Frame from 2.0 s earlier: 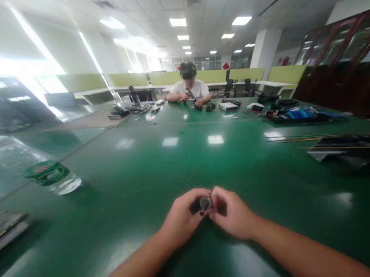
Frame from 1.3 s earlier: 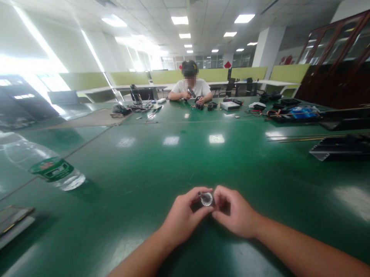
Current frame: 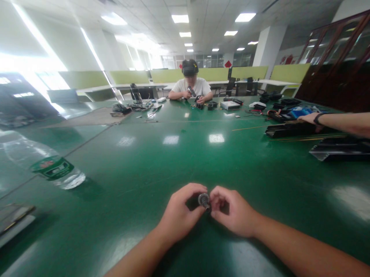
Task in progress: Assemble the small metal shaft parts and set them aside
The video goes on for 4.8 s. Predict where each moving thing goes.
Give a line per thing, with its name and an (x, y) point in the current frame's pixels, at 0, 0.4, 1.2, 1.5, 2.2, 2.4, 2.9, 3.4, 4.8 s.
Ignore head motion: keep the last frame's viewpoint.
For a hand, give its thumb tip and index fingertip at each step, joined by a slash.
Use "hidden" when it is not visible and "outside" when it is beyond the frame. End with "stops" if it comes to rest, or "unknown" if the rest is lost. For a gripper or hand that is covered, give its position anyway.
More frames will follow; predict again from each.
small metal shaft assembly: (204, 201) (201, 197) (205, 201) (205, 202) (206, 203) (206, 203) (205, 201) (202, 199) (198, 196)
left hand: (205, 205)/(207, 195) (206, 203)/(206, 193) (204, 205)/(210, 194) (205, 206)/(211, 195) (204, 206)/(212, 196) (205, 207)/(212, 196) (204, 205)/(211, 195) (201, 202)/(207, 192) (196, 198)/(202, 188)
right hand: (215, 214)/(211, 207) (215, 208)/(210, 200) (211, 208)/(208, 202) (209, 208)/(209, 203) (210, 207)/(209, 203) (210, 206)/(210, 204) (210, 205)/(210, 203) (211, 202)/(211, 202) (214, 198)/(214, 197)

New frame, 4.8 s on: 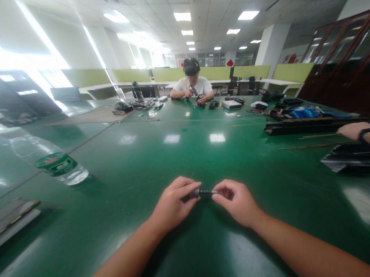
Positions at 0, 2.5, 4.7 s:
small metal shaft assembly: (199, 193) (32, 242) (123, 191)
left hand: (196, 195)/(203, 186) (169, 199)/(174, 186) (136, 195)/(130, 186)
right hand: (214, 196)/(214, 195) (210, 201)/(212, 202) (211, 210)/(208, 208)

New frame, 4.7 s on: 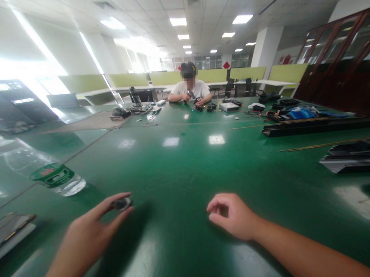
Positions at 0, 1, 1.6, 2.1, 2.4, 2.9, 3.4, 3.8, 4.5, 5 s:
small metal shaft assembly: (121, 204) (206, 199) (204, 202) (202, 198) (202, 198) (206, 202) (207, 203) (207, 204) (206, 203) (204, 203)
left hand: (135, 205)/(129, 196) (215, 213)/(210, 203) (209, 208)/(208, 196) (205, 204)/(205, 193) (206, 204)/(207, 193) (206, 206)/(209, 199) (208, 209)/(210, 201) (208, 209)/(211, 201) (207, 208)/(209, 200) (205, 207)/(208, 199)
right hand: (212, 217)/(209, 216) (213, 216)/(220, 214) (215, 217)/(218, 214) (223, 214)/(221, 214) (217, 211)/(213, 200) (215, 210)/(210, 202) (214, 209)/(209, 203) (213, 211)/(211, 207) stops

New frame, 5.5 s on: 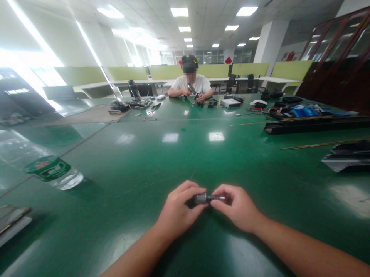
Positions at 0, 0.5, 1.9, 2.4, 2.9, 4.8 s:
small metal shaft assembly: (204, 199) (201, 196) (118, 193) (76, 222) outside outside
left hand: (205, 202)/(207, 194) (202, 200)/(205, 191) (140, 190)/(135, 184) unknown
right hand: (212, 202)/(212, 201) (213, 200)/(214, 198) (228, 176)/(226, 194) (226, 179)/(225, 196) (216, 186)/(217, 200) (207, 206)/(210, 204)

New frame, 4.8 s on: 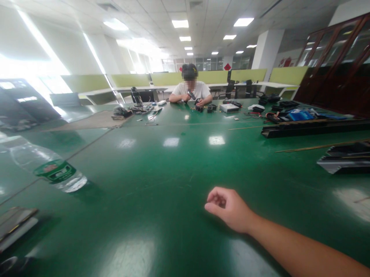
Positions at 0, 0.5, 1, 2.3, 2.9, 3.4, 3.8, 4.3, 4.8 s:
small metal shaft assembly: (13, 267) (78, 221) (115, 194) (206, 195) (205, 195) (205, 196) (203, 193) (205, 196) (205, 196)
right hand: (205, 208)/(208, 205) (206, 208)/(208, 206) (206, 208)/(208, 205) (215, 211)/(218, 210) (212, 210)/(216, 212) (214, 205)/(211, 201) stops

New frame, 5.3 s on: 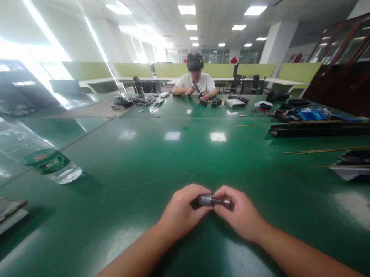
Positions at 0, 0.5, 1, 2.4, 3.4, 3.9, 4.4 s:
small metal shaft assembly: (209, 200) (209, 200) (206, 199) (202, 197) (141, 181) (101, 206) outside
left hand: (210, 206)/(212, 197) (210, 205)/(211, 197) (207, 203)/(209, 193) (204, 202)/(205, 192) (144, 189)/(143, 178) unknown
right hand: (217, 206)/(213, 203) (215, 206)/(214, 203) (213, 202)/(210, 199) (212, 201)/(211, 200) (212, 198)/(212, 198) (210, 204)/(208, 202) (209, 205)/(208, 204)

